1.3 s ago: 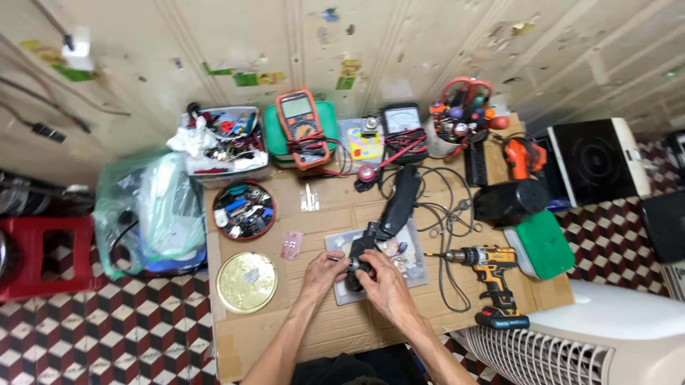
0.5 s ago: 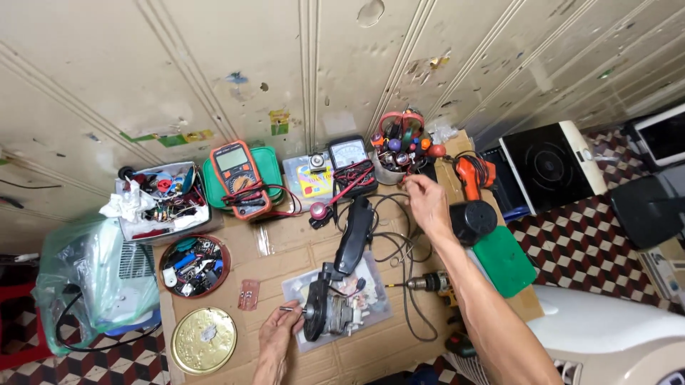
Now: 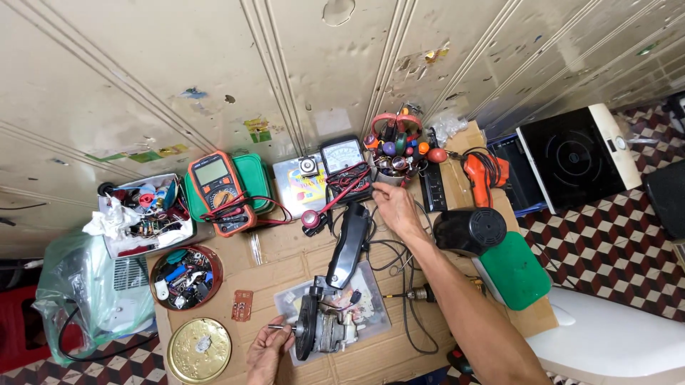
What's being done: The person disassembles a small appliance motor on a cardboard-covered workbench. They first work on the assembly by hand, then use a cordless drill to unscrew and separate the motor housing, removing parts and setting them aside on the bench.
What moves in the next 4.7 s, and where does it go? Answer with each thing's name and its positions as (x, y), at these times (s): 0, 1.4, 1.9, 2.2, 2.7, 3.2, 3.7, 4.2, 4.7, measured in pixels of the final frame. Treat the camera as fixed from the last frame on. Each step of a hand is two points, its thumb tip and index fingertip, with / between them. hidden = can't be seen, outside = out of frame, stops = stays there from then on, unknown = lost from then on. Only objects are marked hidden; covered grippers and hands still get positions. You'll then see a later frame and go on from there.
fan motor with black housing and neck: (320, 308) (340, 317) (354, 293) (346, 308) (335, 316) (308, 330) (310, 319) (326, 324) (331, 312)
left hand: (287, 328)/(282, 319) (375, 222)/(368, 212) (345, 284)/(339, 270) (325, 307)/(326, 296) (308, 352)/(328, 345) outside (282, 328)/(279, 320) (300, 336)/(301, 333) (303, 322)/(306, 331)
right hand: (376, 194)/(376, 185) (424, 176)/(423, 161) (440, 166)/(450, 157) (483, 170)/(500, 158) outside outside/(282, 384) (297, 377)/(288, 373) (311, 377)/(303, 369) (306, 371)/(297, 368)

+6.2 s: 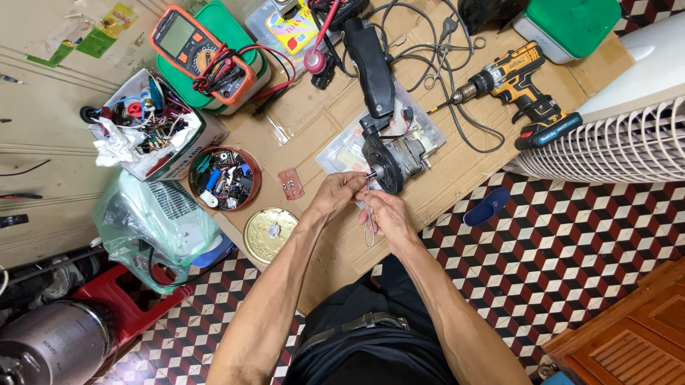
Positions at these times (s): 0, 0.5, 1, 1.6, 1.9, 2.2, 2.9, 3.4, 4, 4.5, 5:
thin metal forceps: (369, 219) (359, 218) (359, 218) (347, 220) (350, 218) (353, 217) (349, 215) (357, 203) (351, 216) (358, 204) (356, 217)

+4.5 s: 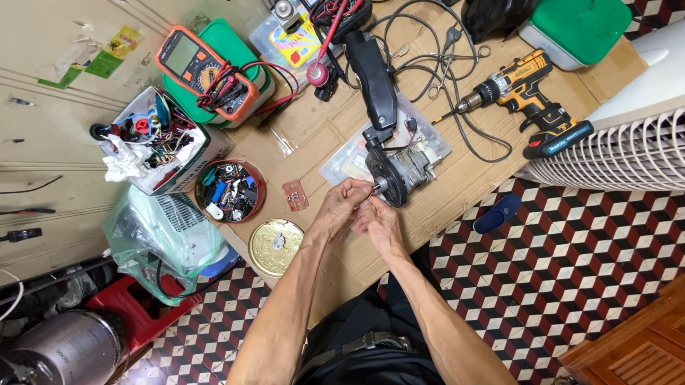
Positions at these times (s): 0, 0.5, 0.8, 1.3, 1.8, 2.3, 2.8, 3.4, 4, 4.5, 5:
fan motor with black housing and neck: (390, 166) (387, 166) (382, 163) (400, 155) stops
yellow and black cordless drill: (523, 88) (523, 88) (523, 88) (523, 88) (523, 88) (523, 88) (523, 88) (523, 88) (523, 88) (523, 88) (542, 87)
thin metal forceps: (362, 214) (360, 227) (365, 228) (349, 273) (336, 256) (385, 276) (492, 172) (461, 65) (460, 74) stops
left hand: (367, 188)/(369, 189) (368, 192)/(368, 190) (364, 191)/(363, 190) (280, 255)/(289, 253) (292, 254)/(304, 245) (341, 254)/(341, 242) (374, 211)/(369, 207) (378, 186)/(384, 186) (376, 184)/(382, 188) (393, 181)/(391, 193) (420, 166)/(382, 175)
right hand: (364, 203)/(357, 203) (364, 198)/(359, 208) (362, 201)/(358, 211) (318, 261)/(328, 271) (317, 275)/(321, 269) (347, 265)/(348, 269) (462, 154)/(455, 165) (463, 60)/(453, 56) (470, 58)/(461, 52) (519, 70)/(515, 48) (554, 93)/(570, 71)

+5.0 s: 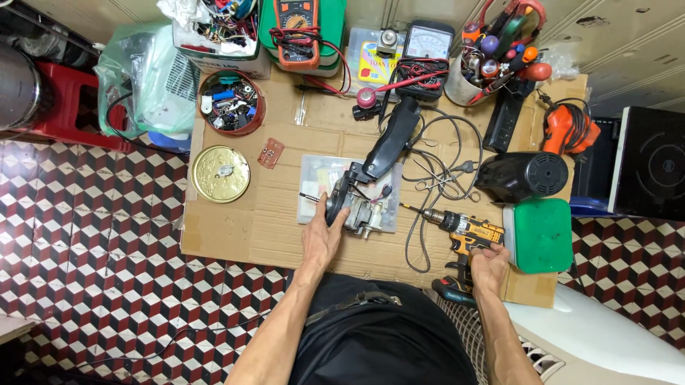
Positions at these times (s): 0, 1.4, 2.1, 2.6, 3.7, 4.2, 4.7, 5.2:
fan motor with black housing and neck: (351, 192) (330, 184) (319, 189) (319, 194) (320, 196) (315, 197) (324, 189) (339, 193)
yellow and black cordless drill: (472, 237) (523, 252) (442, 228) (410, 222) (447, 261) (458, 248) (467, 256) (452, 266)
left hand: (347, 209)/(321, 192) (298, 185)/(307, 185) (300, 200)/(279, 183) (284, 199)/(275, 186) (291, 196)/(299, 195) (282, 208)/(303, 223) (298, 196)/(312, 193) (331, 220)/(311, 180)
right hand: (473, 248)/(494, 244) (498, 272)/(502, 266) (413, 245)/(414, 234) (377, 239)/(379, 230) (418, 266)/(424, 249) (432, 258)/(434, 249) (433, 263)/(444, 243) (421, 276)/(427, 260)

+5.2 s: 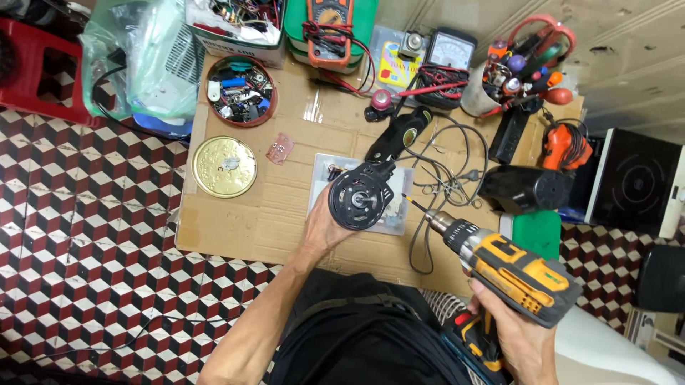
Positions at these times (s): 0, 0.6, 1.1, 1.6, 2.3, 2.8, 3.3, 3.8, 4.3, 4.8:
yellow and black cordless drill: (512, 276) (465, 259) (464, 254) (446, 248) (438, 234) (441, 239) (449, 263) (446, 245) (444, 239) (444, 238)
left hand: (366, 221)/(347, 180) (368, 226)/(343, 178) (368, 227)/(339, 176) (369, 243)/(333, 178) (368, 236)/(337, 180) (366, 222)/(331, 170) (368, 218)/(343, 173) (370, 222)/(357, 188) stops
right hand: (480, 283)/(483, 269) (440, 276)/(446, 264) (440, 272)/(443, 266) (433, 267)/(440, 253) (414, 257)/(419, 240) (421, 261)/(423, 246) (430, 285)/(433, 267) (421, 267)/(425, 245) (419, 262)/(425, 241) (415, 260)/(422, 240)

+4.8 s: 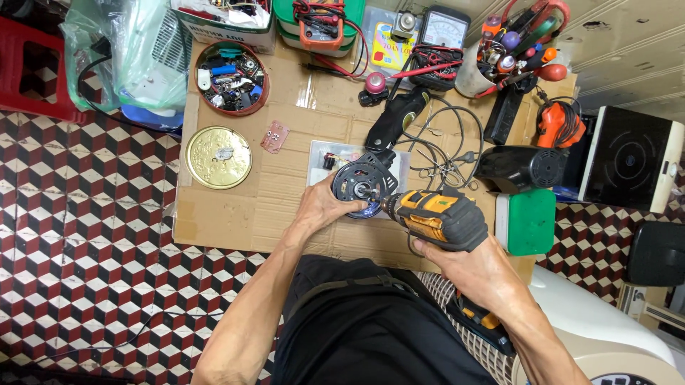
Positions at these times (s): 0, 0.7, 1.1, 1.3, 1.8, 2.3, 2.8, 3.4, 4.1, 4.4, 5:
yellow and black cordless drill: (439, 218) (446, 227) (474, 233) (479, 232) (429, 195) (429, 193) (411, 191) stops
left hand: (364, 208)/(350, 175) (362, 207)/(348, 171) (363, 207)/(347, 169) (362, 207)/(340, 166) (362, 209)/(338, 167) (362, 209)/(339, 168) (360, 210)/(337, 168) (361, 210)/(336, 160) (359, 203)/(346, 174) stops
right hand: (410, 242)/(416, 221) (423, 252)/(429, 227) (437, 261)/(437, 235) (440, 263)/(442, 240) (405, 223)/(407, 214) (406, 223)/(409, 215) (397, 221)/(400, 200) (390, 216)/(395, 194) stops

